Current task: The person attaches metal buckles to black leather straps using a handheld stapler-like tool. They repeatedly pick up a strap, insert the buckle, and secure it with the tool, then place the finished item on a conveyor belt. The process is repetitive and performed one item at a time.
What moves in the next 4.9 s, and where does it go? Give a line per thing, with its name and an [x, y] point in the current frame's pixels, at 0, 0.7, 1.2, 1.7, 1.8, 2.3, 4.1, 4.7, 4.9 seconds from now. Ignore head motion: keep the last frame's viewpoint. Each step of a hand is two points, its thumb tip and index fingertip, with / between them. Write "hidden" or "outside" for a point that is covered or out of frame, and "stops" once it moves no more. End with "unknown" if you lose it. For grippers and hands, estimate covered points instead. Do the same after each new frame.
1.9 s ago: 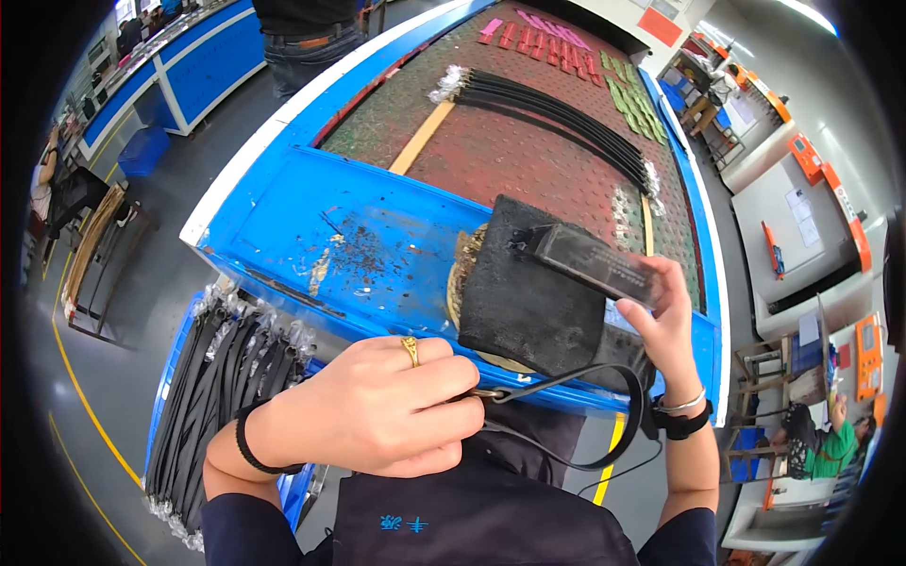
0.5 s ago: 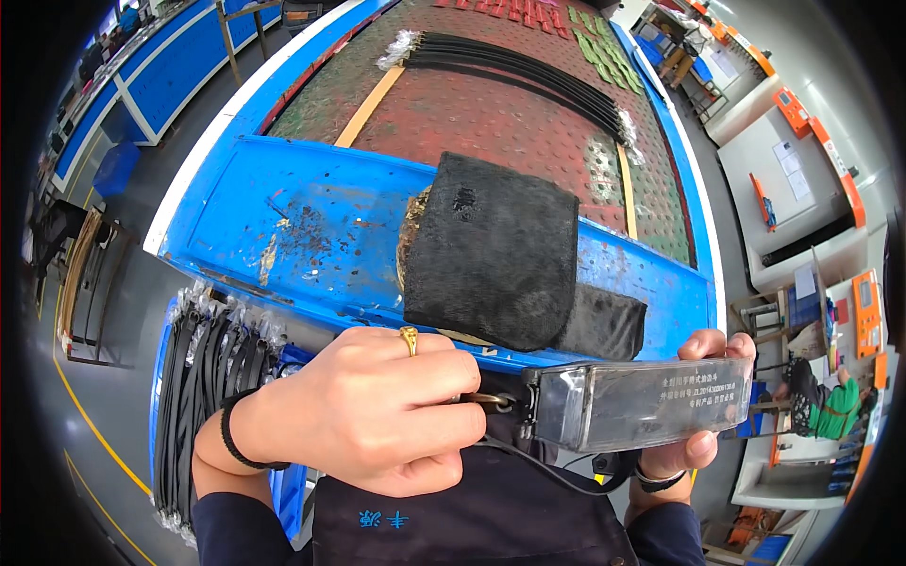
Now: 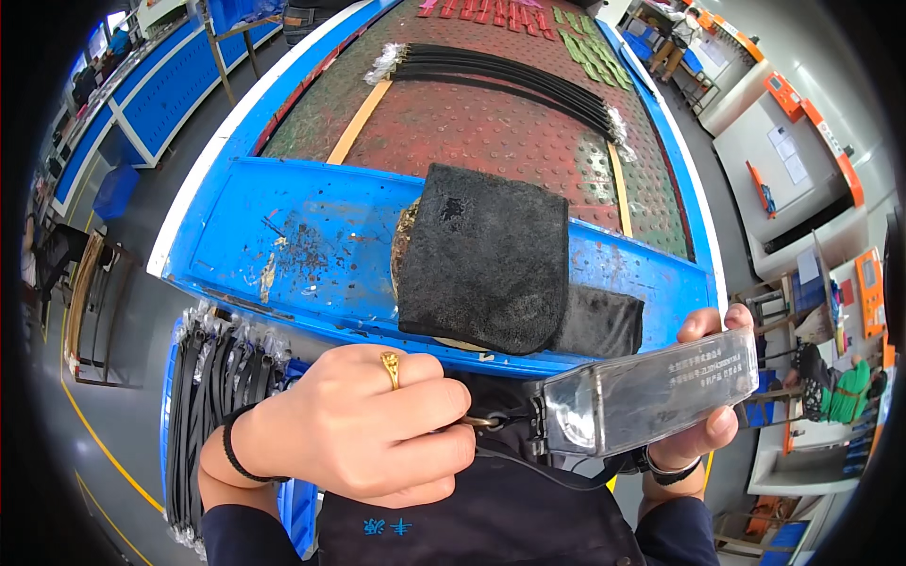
clear plastic edge-paint applicator: [648, 398] [650, 384] [553, 208] [528, 215] stops
black leather strap with metal clasps: [616, 470] [621, 459] [696, 361] [686, 210] [671, 215] [691, 257] [653, 474] [638, 419] [643, 418]
left hand: [437, 446]/[444, 437] [435, 444]/[428, 436] [322, 420]/[307, 395] [381, 379]/[372, 355] [417, 377]/[416, 364] [463, 394]/[479, 402] [419, 419]/[441, 413] [404, 425]/[427, 421] [415, 426]/[439, 420]
right hand: [728, 416]/[726, 304] [735, 394]/[728, 295] [591, 221]/[603, 178] [593, 361]/[594, 334] [625, 376]/[622, 353] [527, 468]/[522, 410] [560, 481]/[532, 418] [603, 339]/[598, 315] [644, 392]/[611, 351]

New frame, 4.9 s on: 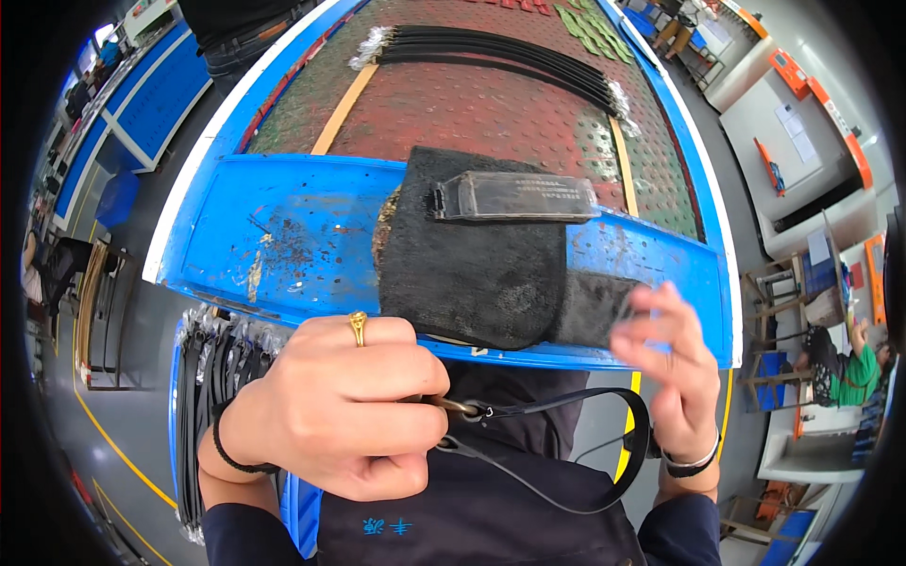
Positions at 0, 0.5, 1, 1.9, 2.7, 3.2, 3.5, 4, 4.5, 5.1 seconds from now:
clear plastic edge-paint applicator: [515, 197] [515, 197] [515, 197] [515, 197] [515, 197] [515, 197] [520, 209] [692, 334] [633, 376] [657, 368]
black leather strap with metal clasps: [643, 432] [629, 489] [630, 484] [664, 401] outside outside [343, 0] [616, 131] [639, 205] [632, 191]
left hand: [391, 435]/[413, 431] [402, 441]/[425, 438] [406, 440]/[425, 437] [444, 471]/[395, 463] [203, 295]/[228, 287] [206, 300]/[212, 279] [219, 282]/[219, 269] [411, 340]/[417, 313] [437, 391]/[444, 372] [423, 388]/[445, 365]
right hand: [646, 398]/[610, 349] [576, 499]/[534, 419] [577, 485]/[538, 407] [581, 361]/[598, 321] [613, 360]/[621, 331] [572, 234]/[586, 169] [578, 262]/[597, 208] [775, 369]/[781, 257] [737, 400]/[741, 259] [755, 402]/[761, 277]

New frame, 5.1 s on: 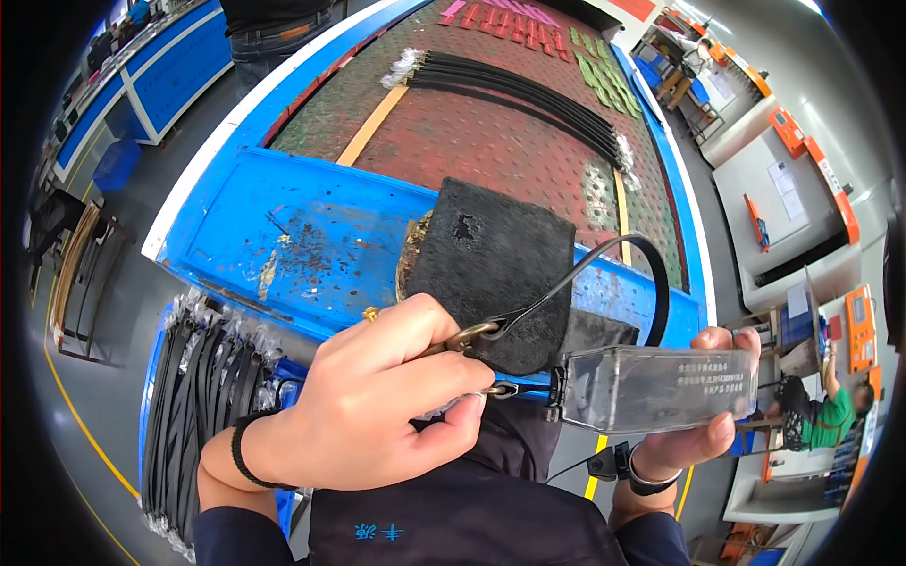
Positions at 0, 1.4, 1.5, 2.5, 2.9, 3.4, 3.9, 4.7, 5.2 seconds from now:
clear plastic edge-paint applicator: [654, 389] [652, 386] [667, 387] [538, 247] stops
black leather strap with metal clasps: [650, 249] [644, 228] [644, 231] [527, 52] [643, 107] [678, 135] [683, 143] [651, 244] [689, 308]
left hand: [457, 399]/[485, 378] [431, 396]/[446, 376] [431, 396]/[443, 375] [306, 316]/[281, 304] [455, 374]/[448, 366] [478, 400]/[485, 393] [483, 399]/[488, 400] [424, 355]/[407, 345] [471, 421]/[470, 412]
right hand: [732, 418]/[739, 323] [741, 414]/[743, 315] [751, 408]/[748, 315] [596, 334]/[612, 306] [575, 421]/[574, 387] [520, 450]/[517, 410] [520, 454]/[517, 407] [606, 392]/[605, 369] [562, 454]/[556, 409]

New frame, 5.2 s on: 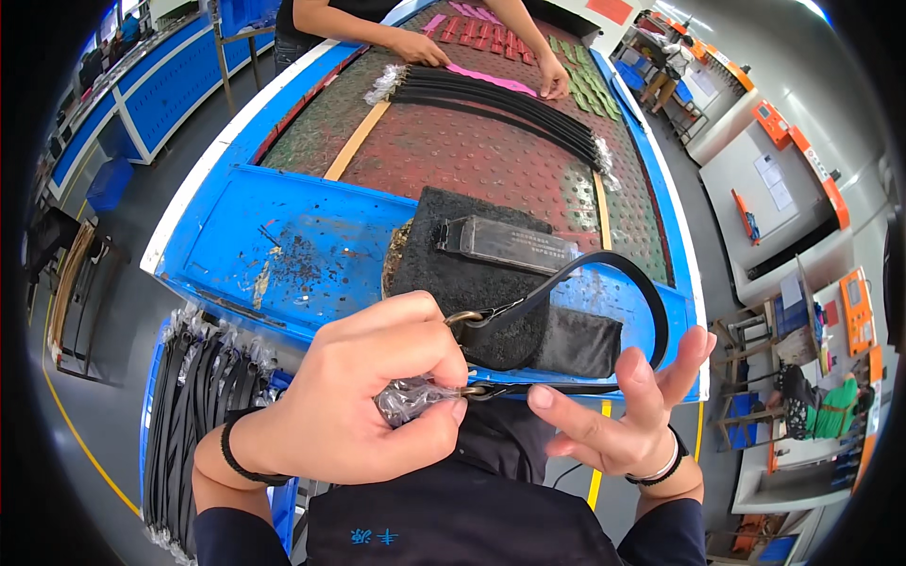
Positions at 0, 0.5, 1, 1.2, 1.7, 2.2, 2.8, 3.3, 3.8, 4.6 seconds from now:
black leather strap with metal clasps: [647, 286] [621, 219] [653, 258] [661, 262] [655, 255] [659, 255] [676, 173] outside [584, 13] [556, 36]
left hand: [445, 403]/[442, 393] [429, 381]/[428, 365] [454, 412]/[456, 394] [459, 421]/[471, 408] [464, 428]/[464, 413] [454, 426]/[464, 410] [423, 367]/[410, 354] [341, 303]/[370, 327] [305, 355]/[346, 365] [295, 390]/[330, 387]
right hand: [542, 440]/[531, 394] [572, 391]/[576, 366] [598, 446]/[579, 385] [575, 455]/[552, 393] [578, 460]/[548, 395] [586, 440]/[560, 375] [573, 383]/[583, 356] [599, 383]/[607, 360] [603, 382]/[614, 361] [575, 355]/[585, 331]

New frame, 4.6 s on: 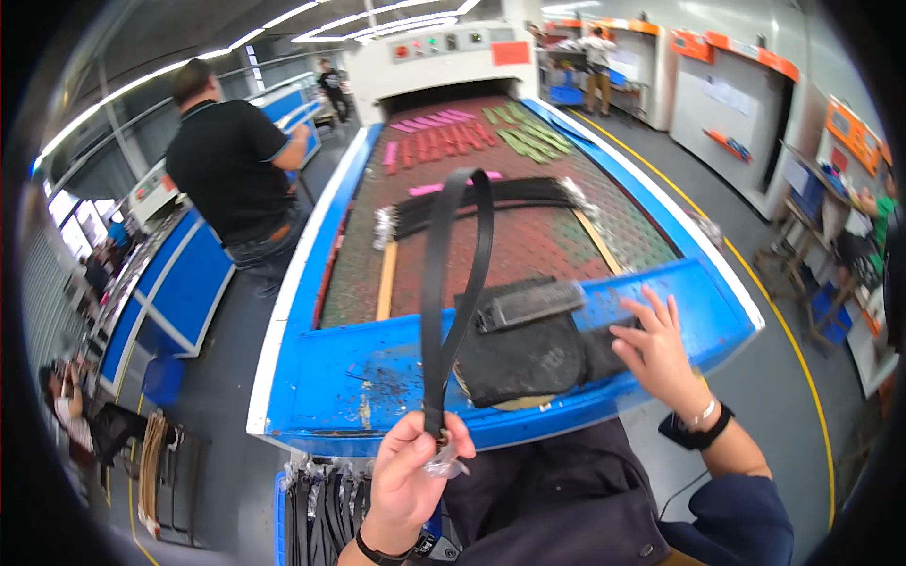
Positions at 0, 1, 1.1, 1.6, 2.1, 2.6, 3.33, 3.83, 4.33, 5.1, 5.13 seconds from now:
black leather strap with metal clasps: [469, 175] [464, 127] [478, 117] [527, 181] [504, 207] [485, 203] [482, 216] stops
left hand: [422, 438]/[443, 430] [582, 342]/[580, 322] [575, 341]/[574, 321] [382, 277]/[396, 277] [357, 257]/[354, 242] [375, 252]/[370, 252] [379, 258]/[379, 258] [381, 255]/[379, 254] stops
right hand: [615, 354]/[613, 333] [589, 348]/[603, 345] [602, 332]/[617, 333] [671, 219]/[683, 223] [650, 192]/[655, 190] [608, 208]/[612, 208] [591, 212]/[593, 214] stops

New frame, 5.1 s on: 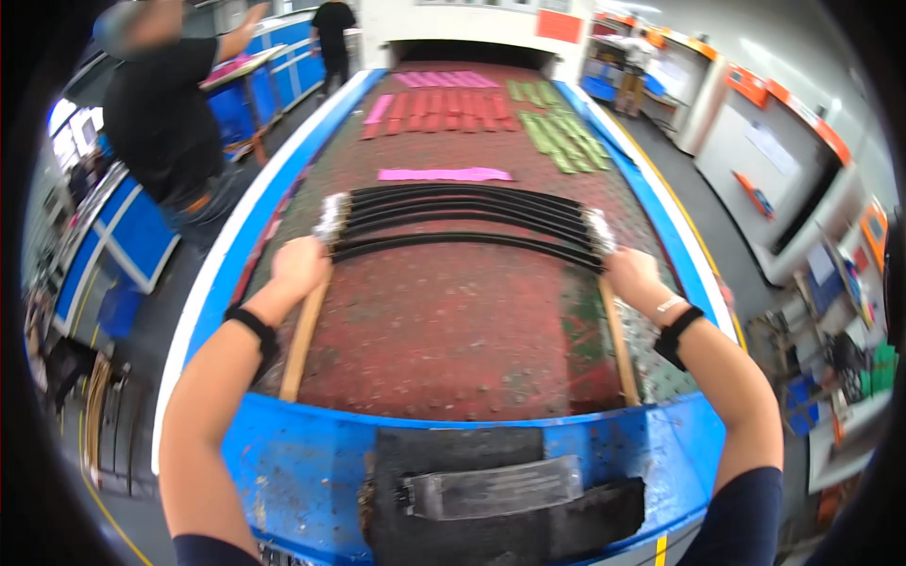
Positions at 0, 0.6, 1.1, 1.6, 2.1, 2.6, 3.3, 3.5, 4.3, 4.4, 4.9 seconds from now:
black leather strap with metal clasps: [470, 238] [466, 235] [465, 233] [465, 237] [464, 238] [465, 236] [465, 235] [465, 236] [450, 270] stops
left hand: [321, 262]/[321, 262] [314, 263]/[311, 263] [314, 263]/[311, 262] [320, 261]/[317, 261] [320, 249]/[306, 252] [308, 245]/[309, 246] [317, 247]/[319, 249] [311, 245]/[311, 245] [107, 314]/[125, 289] unknown
right hand: [612, 273]/[618, 274] [612, 271]/[611, 272] [607, 269]/[608, 272] [610, 273]/[610, 269] [604, 265]/[612, 262] [612, 258]/[611, 258] [615, 259]/[613, 256] [618, 258]/[620, 251] [682, 482]/[684, 474] [660, 508]/[669, 506] [643, 503]/[645, 502]

